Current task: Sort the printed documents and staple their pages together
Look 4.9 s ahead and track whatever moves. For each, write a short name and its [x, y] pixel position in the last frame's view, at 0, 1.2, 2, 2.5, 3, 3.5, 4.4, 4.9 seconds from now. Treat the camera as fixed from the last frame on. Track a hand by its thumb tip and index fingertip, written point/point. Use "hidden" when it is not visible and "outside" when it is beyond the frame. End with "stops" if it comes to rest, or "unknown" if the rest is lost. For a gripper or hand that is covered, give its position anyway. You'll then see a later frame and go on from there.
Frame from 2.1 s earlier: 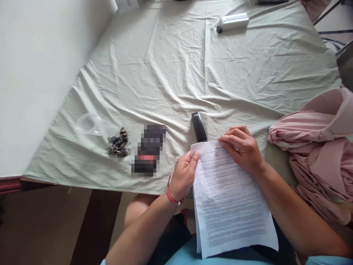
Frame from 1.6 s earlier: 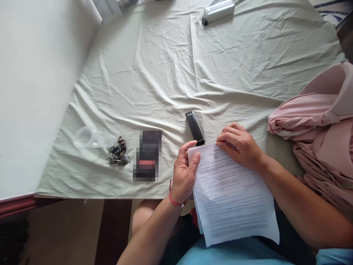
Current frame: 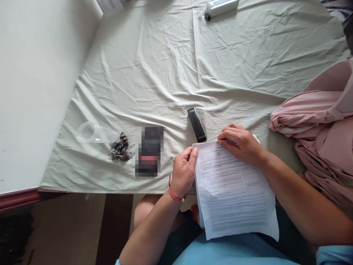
right hand: [218, 141]/[219, 144] [220, 140]/[223, 145] [221, 139]/[226, 144] [220, 139]/[227, 147] [221, 139]/[218, 141] [217, 141]/[217, 147] [218, 141]/[219, 147] [218, 143]/[219, 148]

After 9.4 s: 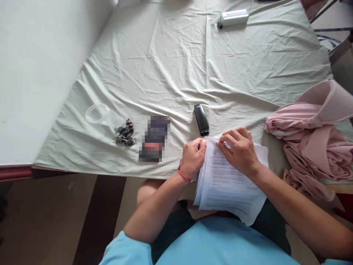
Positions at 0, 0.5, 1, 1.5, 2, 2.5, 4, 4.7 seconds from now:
stack of printed white papers: [233, 177] [233, 177] [234, 179] [241, 174] [241, 174] [241, 175] [237, 183] [223, 180]
left hand: [207, 139]/[207, 150] [206, 139]/[206, 150] [207, 139]/[208, 149] [209, 139]/[209, 149] [208, 138]/[208, 149] [208, 142]/[214, 145] [206, 144]/[213, 146] [207, 140]/[211, 145]
right hand: [219, 141]/[221, 145] [218, 141]/[220, 145] [219, 142]/[221, 145] [218, 131]/[221, 136] [216, 132]/[219, 137] [217, 133]/[218, 137] [216, 138]/[214, 139] [228, 141]/[225, 144]

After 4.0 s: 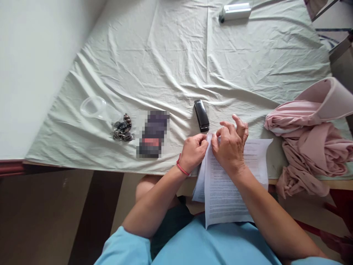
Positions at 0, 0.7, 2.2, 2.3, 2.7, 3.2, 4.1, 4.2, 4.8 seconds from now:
stack of printed white papers: [236, 179] [222, 176] [239, 168] [238, 168] [236, 168] [232, 168] [230, 169] [230, 169] [228, 172]
left hand: [206, 141]/[213, 142] [207, 136]/[210, 141] [203, 135]/[200, 146] [202, 135]/[200, 145] [199, 133]/[199, 142] [204, 133]/[202, 140] [202, 134]/[203, 140] [202, 135]/[201, 143] [203, 166]/[200, 175]
right hand: [216, 135]/[214, 136] [228, 138]/[225, 141] [215, 126]/[221, 132] [215, 126]/[220, 132] [214, 128]/[217, 134] [216, 124]/[214, 127] [215, 124]/[212, 127] stops

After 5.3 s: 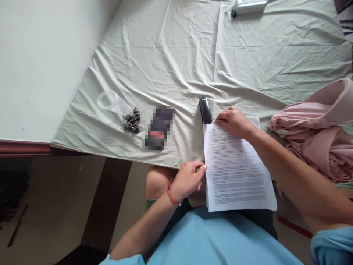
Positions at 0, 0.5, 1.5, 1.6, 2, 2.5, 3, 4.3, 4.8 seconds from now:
stack of printed white papers: [237, 164] [240, 163] [237, 162] [237, 161] [237, 166] [236, 164] [236, 162] [225, 139] [223, 138]
left hand: [210, 166]/[207, 175] [205, 130]/[203, 139] [202, 130]/[203, 137] [202, 130]/[203, 137] [203, 130]/[203, 140] [200, 133]/[203, 138] [200, 133]/[202, 135] [199, 136]/[201, 135] [196, 134]/[201, 140]
right hand: [217, 121]/[214, 125] [216, 121]/[213, 125] [220, 125]/[203, 121] [220, 126]/[203, 121] [225, 126]/[218, 114] [266, 147]/[265, 136] [259, 143]/[257, 138] [248, 120]/[244, 118] [251, 117]/[248, 120]

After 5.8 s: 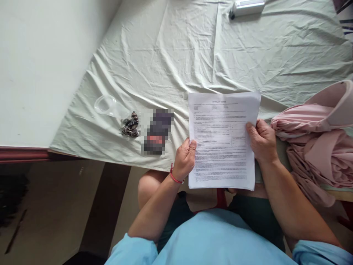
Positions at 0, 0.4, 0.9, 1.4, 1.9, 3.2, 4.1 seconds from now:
left hand: [195, 140]/[202, 138] [196, 139]/[202, 139] [195, 138]/[201, 137] [194, 138]/[200, 137] [193, 137]/[198, 137] [193, 138]/[193, 149] [199, 139]/[194, 150]
right hand: [247, 123]/[245, 124] [246, 123]/[244, 124] [248, 123]/[252, 123] [247, 123]/[252, 123] [241, 127]/[245, 130] [246, 124]/[249, 126] [246, 124]/[250, 125]

